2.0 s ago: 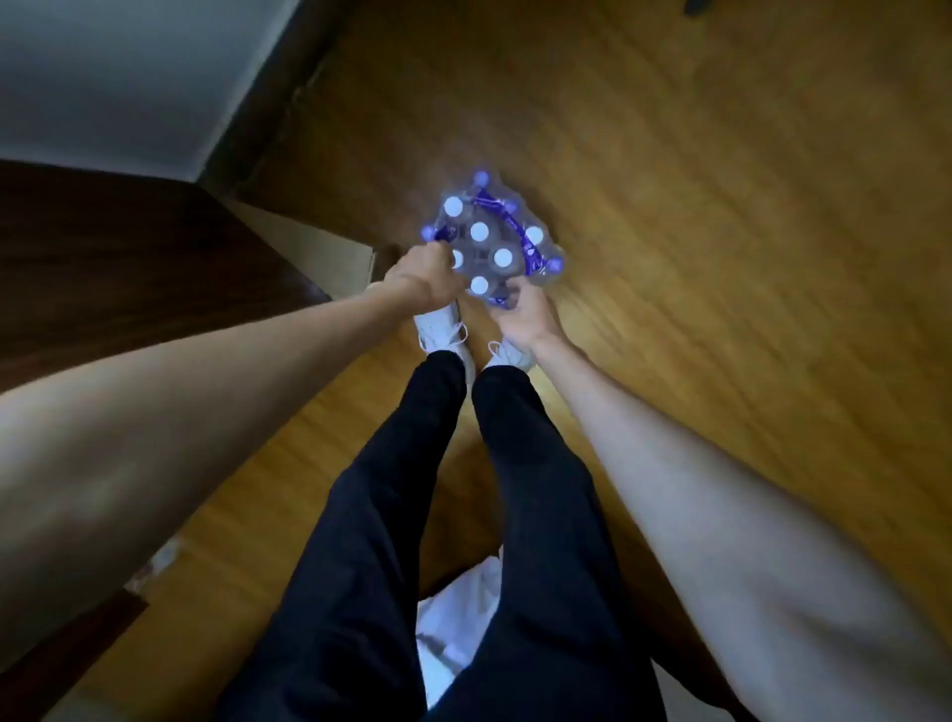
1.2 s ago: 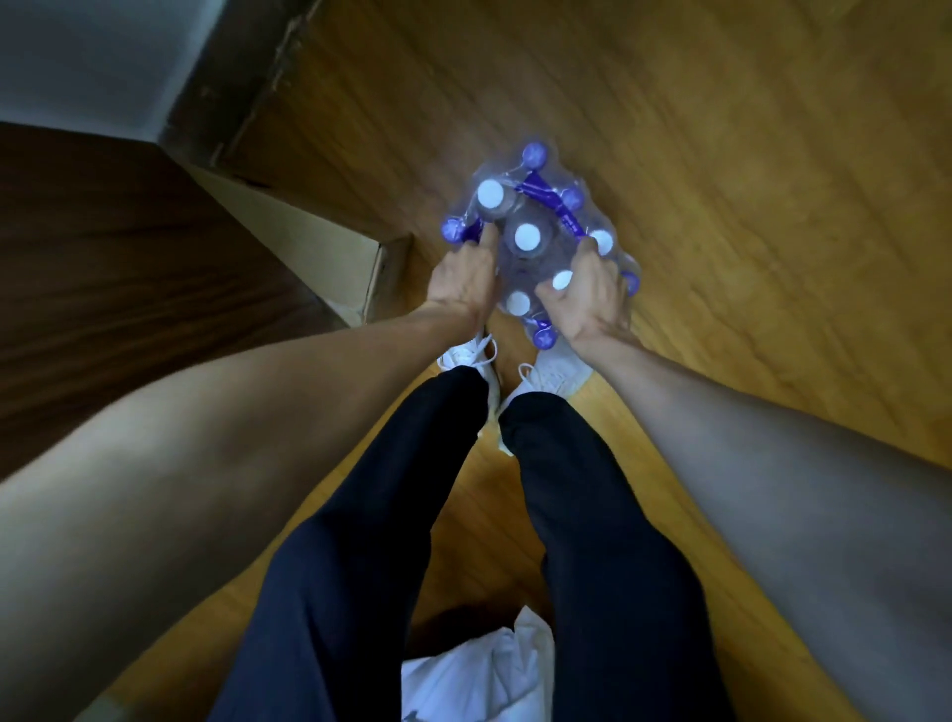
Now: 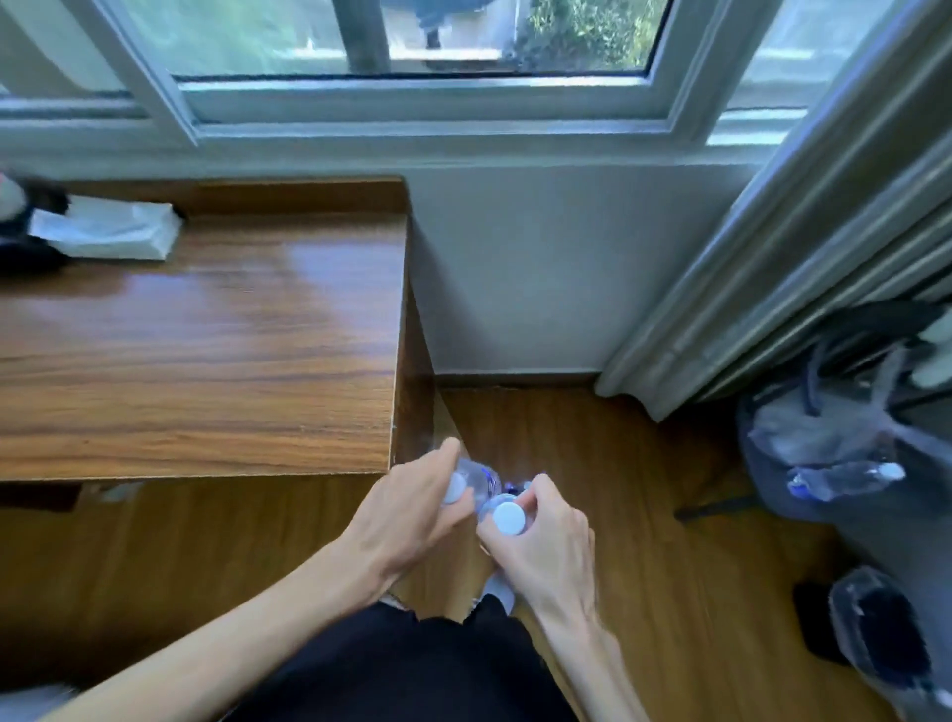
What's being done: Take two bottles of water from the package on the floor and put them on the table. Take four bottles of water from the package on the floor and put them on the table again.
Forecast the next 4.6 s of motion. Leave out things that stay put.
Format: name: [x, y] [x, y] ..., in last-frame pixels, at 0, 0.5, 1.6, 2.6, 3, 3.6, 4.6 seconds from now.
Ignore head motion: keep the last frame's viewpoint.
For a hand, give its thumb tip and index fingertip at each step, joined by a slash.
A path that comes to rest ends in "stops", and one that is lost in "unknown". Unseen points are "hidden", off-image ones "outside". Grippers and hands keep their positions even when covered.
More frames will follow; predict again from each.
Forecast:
clear water bottle with white cap: [472, 484] [20, 525] outside outside outside outside hidden
clear water bottle with white cap: [501, 517] [76, 552] outside outside outside outside hidden
left hand: [479, 488]/[462, 471] [71, 492]/[27, 495] outside outside outside outside [217, 474]/[265, 430]
right hand: [483, 518]/[520, 518] [82, 540]/[131, 518] outside outside outside outside [240, 515]/[304, 498]

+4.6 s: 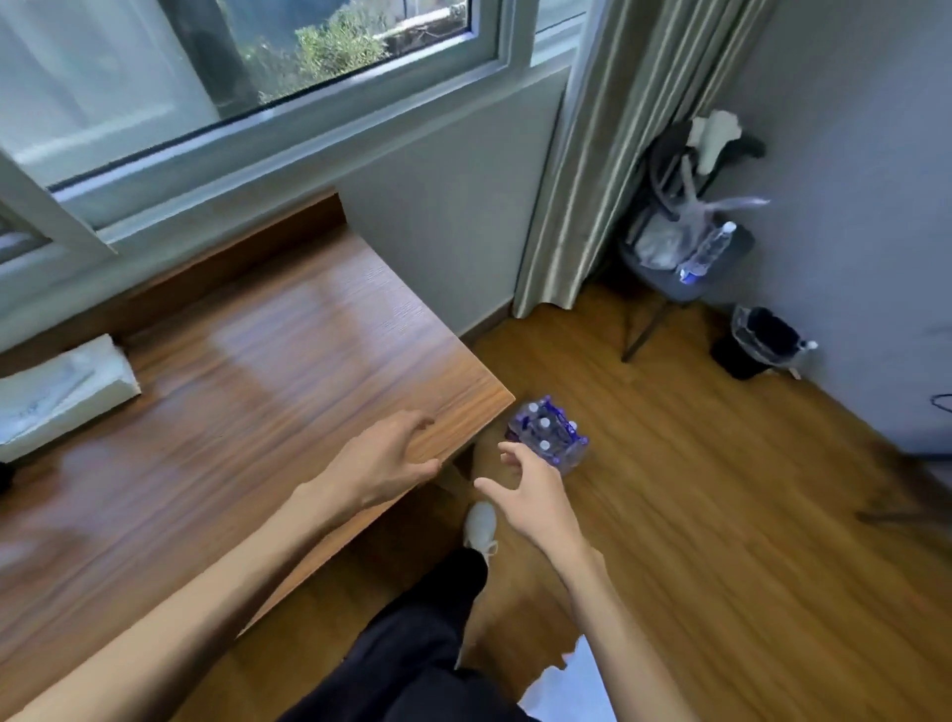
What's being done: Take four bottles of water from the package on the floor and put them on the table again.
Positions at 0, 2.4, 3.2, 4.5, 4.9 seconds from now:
clear water bottle with white cap: hidden [554, 414] [639, 328] [218, 689] outside
clear water bottle with white cap: hidden [563, 430] [662, 342] [254, 624] outside
left hand: [443, 458]/[436, 413] [559, 412]/[551, 399] [642, 329]/[629, 324] [213, 651]/[172, 704] outside
right hand: [478, 477]/[500, 439] [561, 423]/[573, 425] [654, 336]/[661, 336] [218, 631]/[254, 572] outside

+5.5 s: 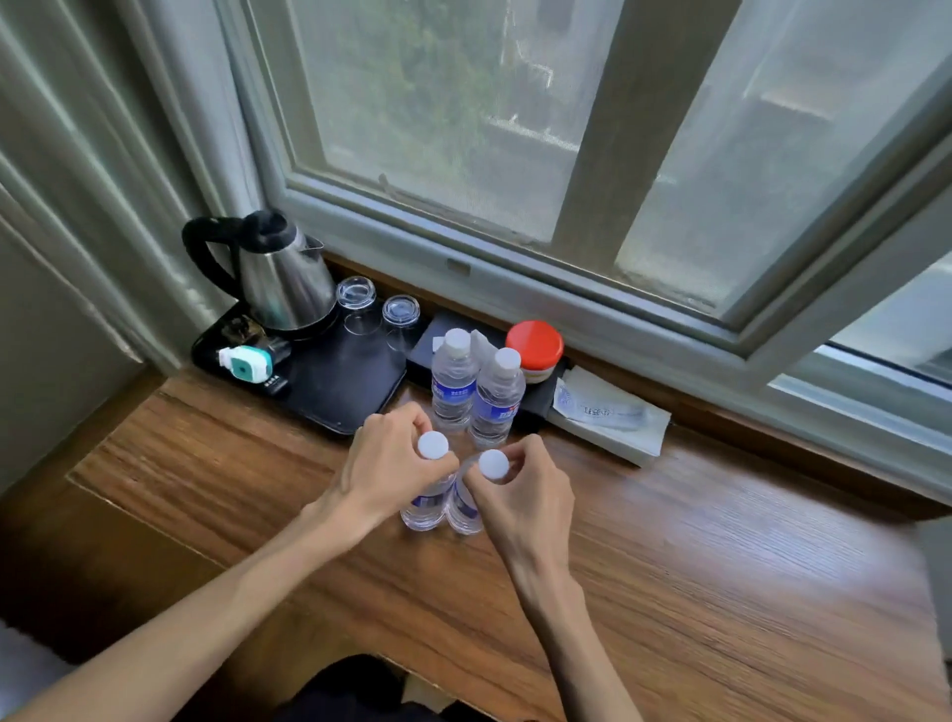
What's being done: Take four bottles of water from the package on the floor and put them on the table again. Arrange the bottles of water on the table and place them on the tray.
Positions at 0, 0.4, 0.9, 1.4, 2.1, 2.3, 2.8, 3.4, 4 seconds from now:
clear water bottle with white cap: [428, 484] [416, 417] [406, 411] [413, 415] [422, 417] [422, 419] [325, 392] [320, 324] [337, 298]
clear water bottle with white cap: [474, 494] [456, 433] [449, 427] [463, 436] [465, 433] [463, 436] [382, 411] [358, 329] [374, 310]
left hand: [450, 457]/[426, 444] [450, 401]/[427, 386] [438, 407]/[423, 379] [428, 452]/[418, 390] [435, 470]/[436, 408] [435, 465]/[432, 417] [348, 438]/[344, 385] [341, 365]/[326, 330] [354, 343]/[338, 318]
right hand: [476, 464]/[500, 464] [470, 408]/[492, 413] [458, 400]/[488, 403] [437, 455]/[486, 427] [437, 456]/[472, 415] [436, 456]/[477, 416] [356, 437]/[400, 409] [340, 351]/[370, 342] [358, 339]/[387, 328]

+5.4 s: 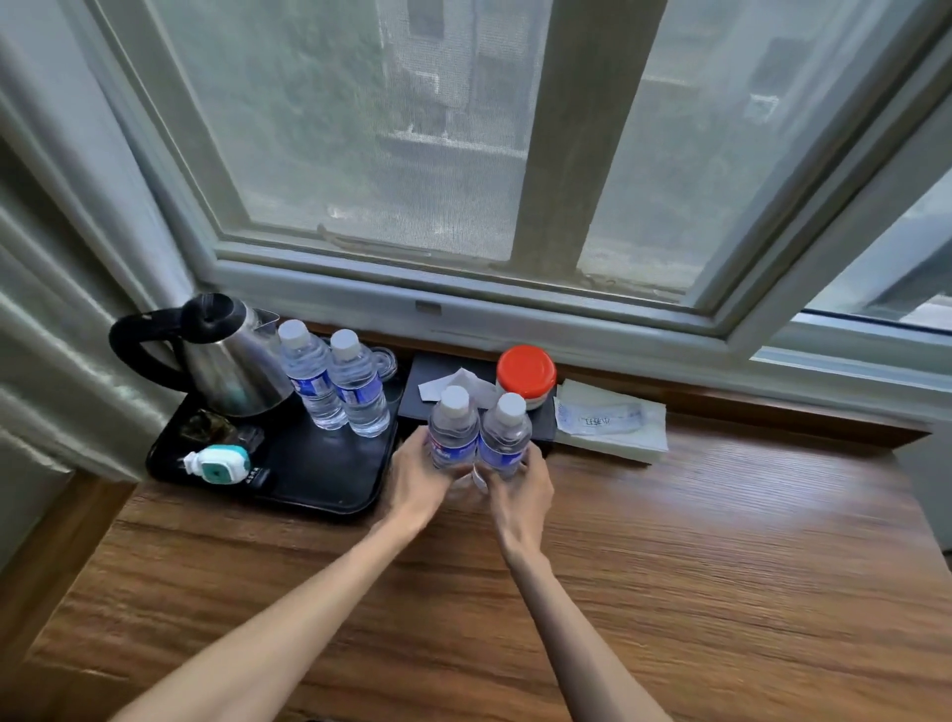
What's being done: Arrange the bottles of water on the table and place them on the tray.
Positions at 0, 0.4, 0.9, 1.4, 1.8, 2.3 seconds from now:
clear water bottle with white cap: [454, 436] [352, 450] [278, 421] [295, 405] [294, 408] [295, 414]
clear water bottle with white cap: [503, 442] [410, 451] [330, 427] [343, 415] [342, 417] [340, 423]
left hand: [480, 467]/[451, 443] [381, 475]/[352, 441] [312, 454]/[283, 431] [325, 440]/[290, 419] [324, 442]/[287, 420] [315, 458]/[290, 415]
right hand: [475, 466]/[504, 445] [387, 477]/[420, 454] [314, 454]/[347, 435] [319, 437]/[361, 424] [314, 437]/[358, 429] [315, 455]/[361, 431]

